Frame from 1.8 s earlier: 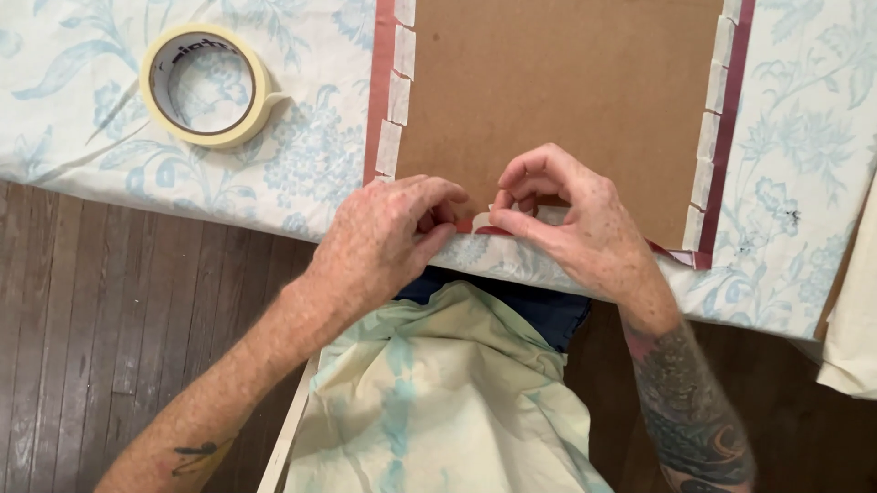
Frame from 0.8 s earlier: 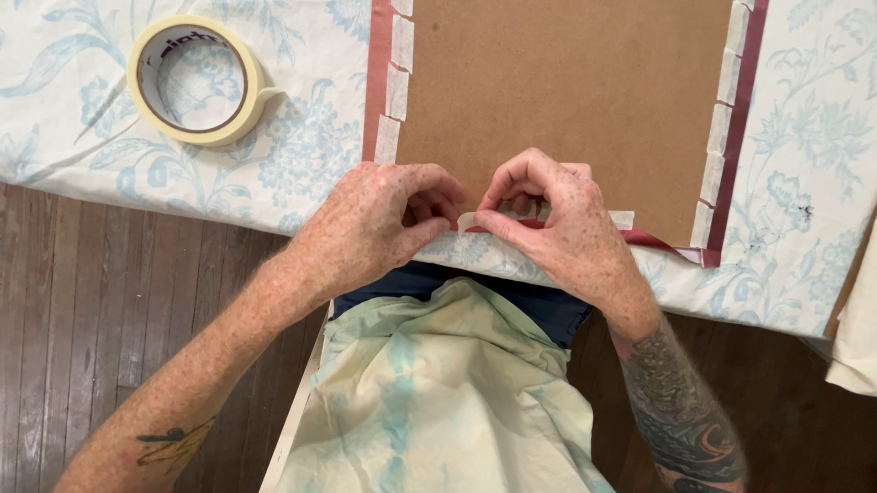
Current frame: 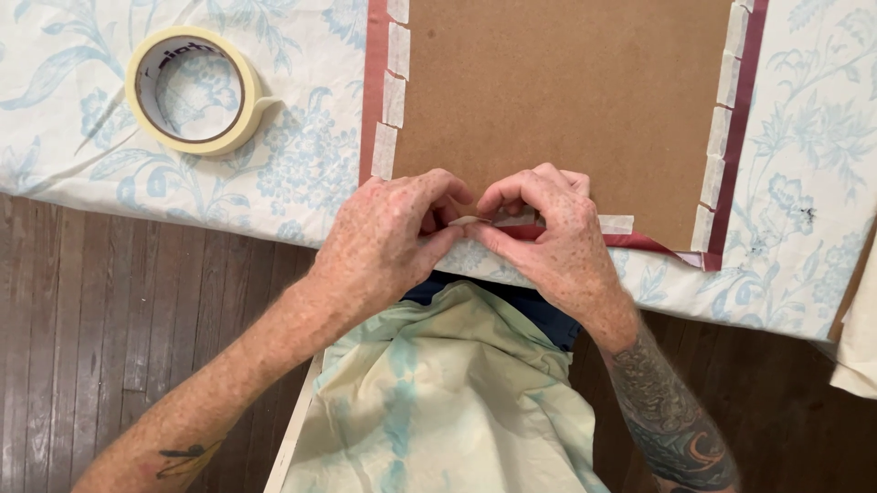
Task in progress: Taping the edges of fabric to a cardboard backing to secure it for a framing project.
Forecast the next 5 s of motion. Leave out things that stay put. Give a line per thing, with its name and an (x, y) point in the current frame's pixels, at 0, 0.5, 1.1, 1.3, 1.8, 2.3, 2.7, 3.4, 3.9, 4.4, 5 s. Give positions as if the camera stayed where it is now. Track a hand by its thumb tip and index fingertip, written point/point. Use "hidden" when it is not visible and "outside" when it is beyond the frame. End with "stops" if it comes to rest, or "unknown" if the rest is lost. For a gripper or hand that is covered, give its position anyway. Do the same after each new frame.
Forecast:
short strip of masking tape: (467, 220) (472, 222) (468, 229) (467, 229) (466, 233) (460, 234) (458, 237) (458, 234) stops
left hand: (469, 229)/(461, 207) (460, 231)/(461, 202) (448, 234)/(450, 207) (447, 228)/(449, 206) (446, 233)/(449, 209) (453, 217)/(452, 205) (474, 219)/(452, 208) (454, 216)/(455, 182) (450, 225)/(457, 180) (465, 225)/(443, 190) (459, 226)/(437, 186)
right hand: (464, 228)/(482, 215) (472, 236)/(481, 217) (471, 234)/(479, 221) (474, 230)/(491, 219) (470, 233)/(482, 220) (470, 221)/(500, 213) (463, 224)/(486, 219) (452, 232)/(483, 232) (459, 233)/(493, 234) (480, 227)/(495, 203) (482, 233)/(499, 207)

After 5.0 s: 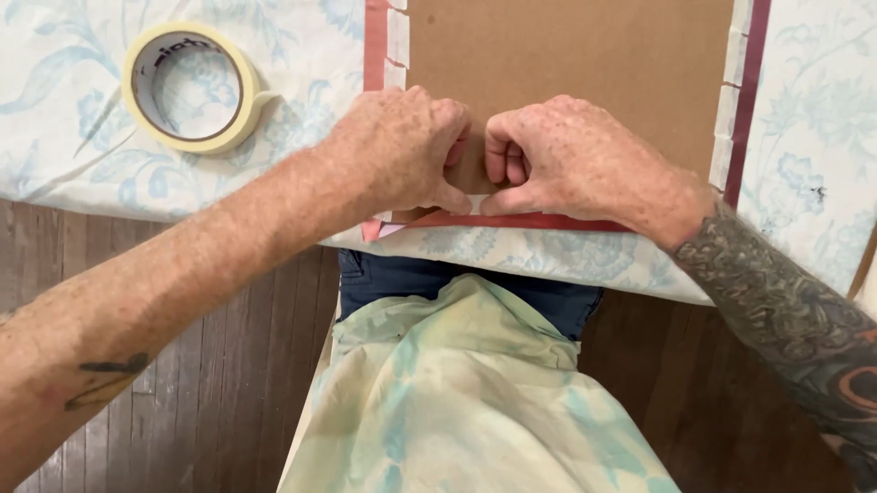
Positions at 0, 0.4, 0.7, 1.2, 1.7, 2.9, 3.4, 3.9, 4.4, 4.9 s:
roll of masking tape: (190, 88) (190, 88) (190, 88) (190, 88) (190, 88) (207, 105) (178, 71) (195, 82) stops
short strip of masking tape: (476, 204) (450, 206) (448, 199) stops
short strip of masking tape: hidden hidden hidden hidden hidden (327, 105) (316, 159) (476, 273) (454, 222) (424, 212)
left hand: (466, 208)/(442, 167) (423, 190)/(434, 170) (413, 190)/(422, 183) (420, 189)/(424, 183) (234, 154)/(181, 78) (286, 107)/(296, 110) (251, 76)/(251, 78) (291, 102)/(261, 32) (411, 225)/(407, 204) (406, 210)/(415, 208)
right hand: (491, 214)/(508, 186) (489, 205)/(499, 206) (464, 216)/(479, 221) (474, 205)/(493, 207) (346, 132)/(321, 56) (303, 117)/(299, 94) (259, 142)/(248, 125) (472, 293)/(470, 260) (461, 226)/(454, 178) (426, 211)/(439, 188)

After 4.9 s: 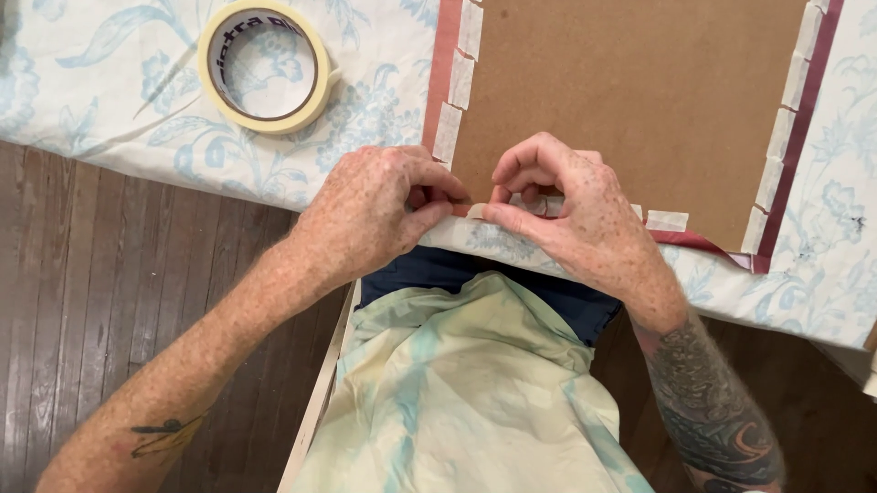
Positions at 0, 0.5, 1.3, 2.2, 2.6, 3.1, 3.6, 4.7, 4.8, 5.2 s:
left hand: (455, 208)/(463, 207) (452, 210)/(463, 209) (455, 209)/(456, 209) (452, 211)/(444, 211) (442, 211)/(446, 210) (455, 212)/(442, 211) (458, 207)/(444, 210) (455, 202)/(439, 198) (456, 200)/(434, 192) (457, 187)/(440, 177)
right hand: (481, 211)/(496, 189) (470, 212)/(491, 191) (462, 210)/(486, 193) (471, 212)/(483, 196) (514, 210)/(486, 182) (483, 216)/(492, 207) (504, 220)/(501, 212) (472, 219)/(503, 209) (473, 215)/(504, 208) (475, 205)/(508, 201)

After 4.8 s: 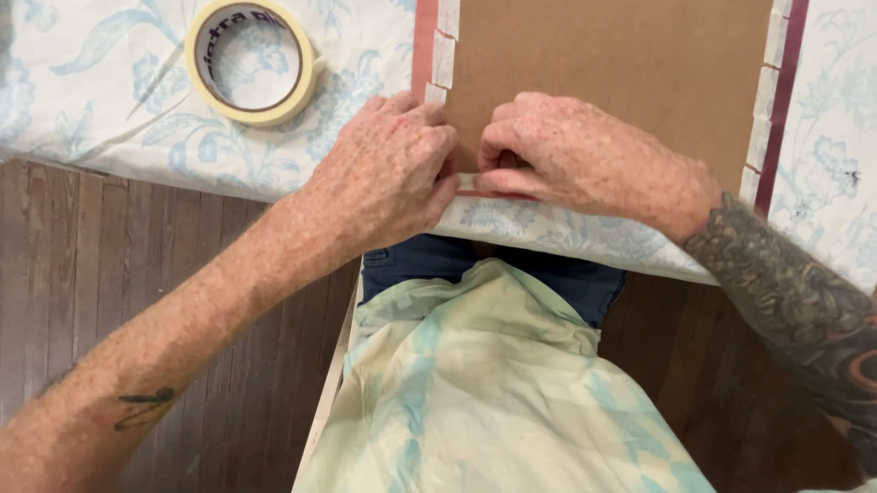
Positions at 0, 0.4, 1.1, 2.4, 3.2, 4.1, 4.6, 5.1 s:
left hand: (455, 176)/(432, 170) (455, 163)/(437, 156) (463, 167)/(445, 146) (446, 179)/(433, 139) (429, 243)/(439, 217) (458, 240)/(444, 199) (471, 240)/(462, 192) (480, 228)/(477, 189)
right hand: (473, 188)/(504, 181) (475, 179)/(508, 174) (460, 179)/(504, 177) (491, 184)/(499, 156) (458, 176)/(474, 185) (426, 188)/(458, 193) (479, 166)/(495, 181) (481, 186)/(494, 181)

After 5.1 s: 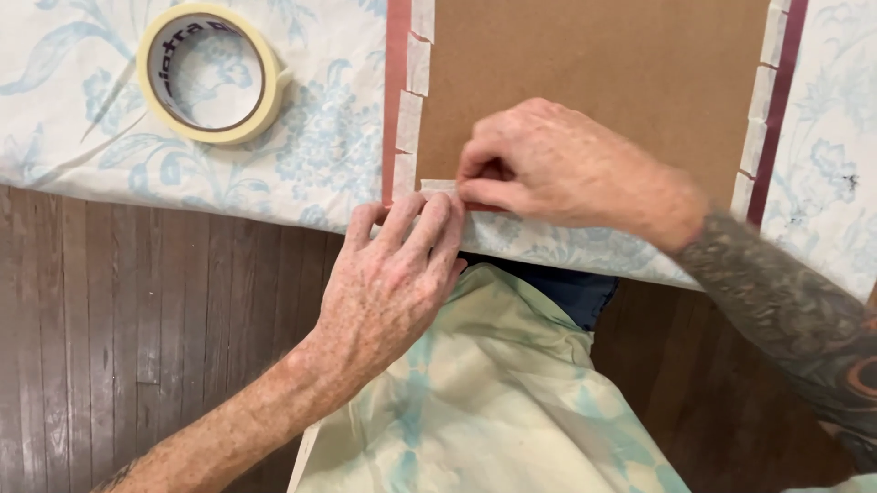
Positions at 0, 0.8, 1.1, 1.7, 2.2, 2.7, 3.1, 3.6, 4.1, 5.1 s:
roll of masking tape: (208, 73) (208, 73) (208, 73) (208, 73) (200, 81) (228, 87) (217, 47) hidden hidden (200, 72)
short strip of masking tape: hidden hidden hidden hidden hidden (332, 91) (341, 84) (315, 84) (317, 76) (495, 211)
left hand: (454, 241)/(449, 202) (465, 224)/(460, 203) (472, 237)/(470, 200) (269, 161)/(245, 91) (270, 126)/(259, 69) (301, 102)/(300, 85) (289, 73)/(289, 81) (257, 75)/(259, 72) (261, 57)/(273, 72) (392, 213)/(373, 214)
right hand: (454, 198)/(470, 190) (488, 193)/(503, 194) (503, 168)/(519, 172) (348, 152)/(319, 56) (304, 100)/(291, 60) (314, 97)/(310, 74) (300, 81)/(298, 62) (271, 82)/(276, 64) (282, 84)/(297, 70) (496, 203)/(504, 198)

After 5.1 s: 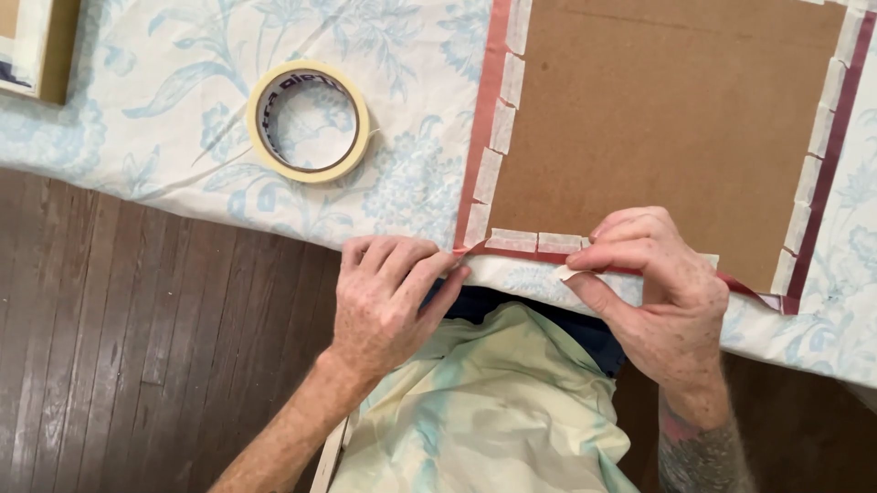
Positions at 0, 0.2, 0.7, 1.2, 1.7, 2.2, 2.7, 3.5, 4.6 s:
short strip of masking tape: (566, 273) (557, 276) (539, 269) (506, 275) (476, 250) (476, 247) (475, 242) (482, 240) (469, 239)
left hand: (465, 262)/(450, 262) (461, 253)/(454, 246) (467, 250)/(458, 244) (467, 234)/(460, 246) (462, 235)/(459, 253) (458, 235)/(454, 255) (460, 234)/(453, 255) (466, 241)/(452, 250) (457, 241)/(449, 252)
right hand: (567, 264)/(577, 262) (553, 268)/(563, 265) (536, 268)/(543, 260) (501, 271)/(510, 267) (475, 255)/(498, 242) (470, 247)/(498, 245) (465, 242)/(495, 243) (468, 249)/(486, 226) (471, 253)/(479, 240)

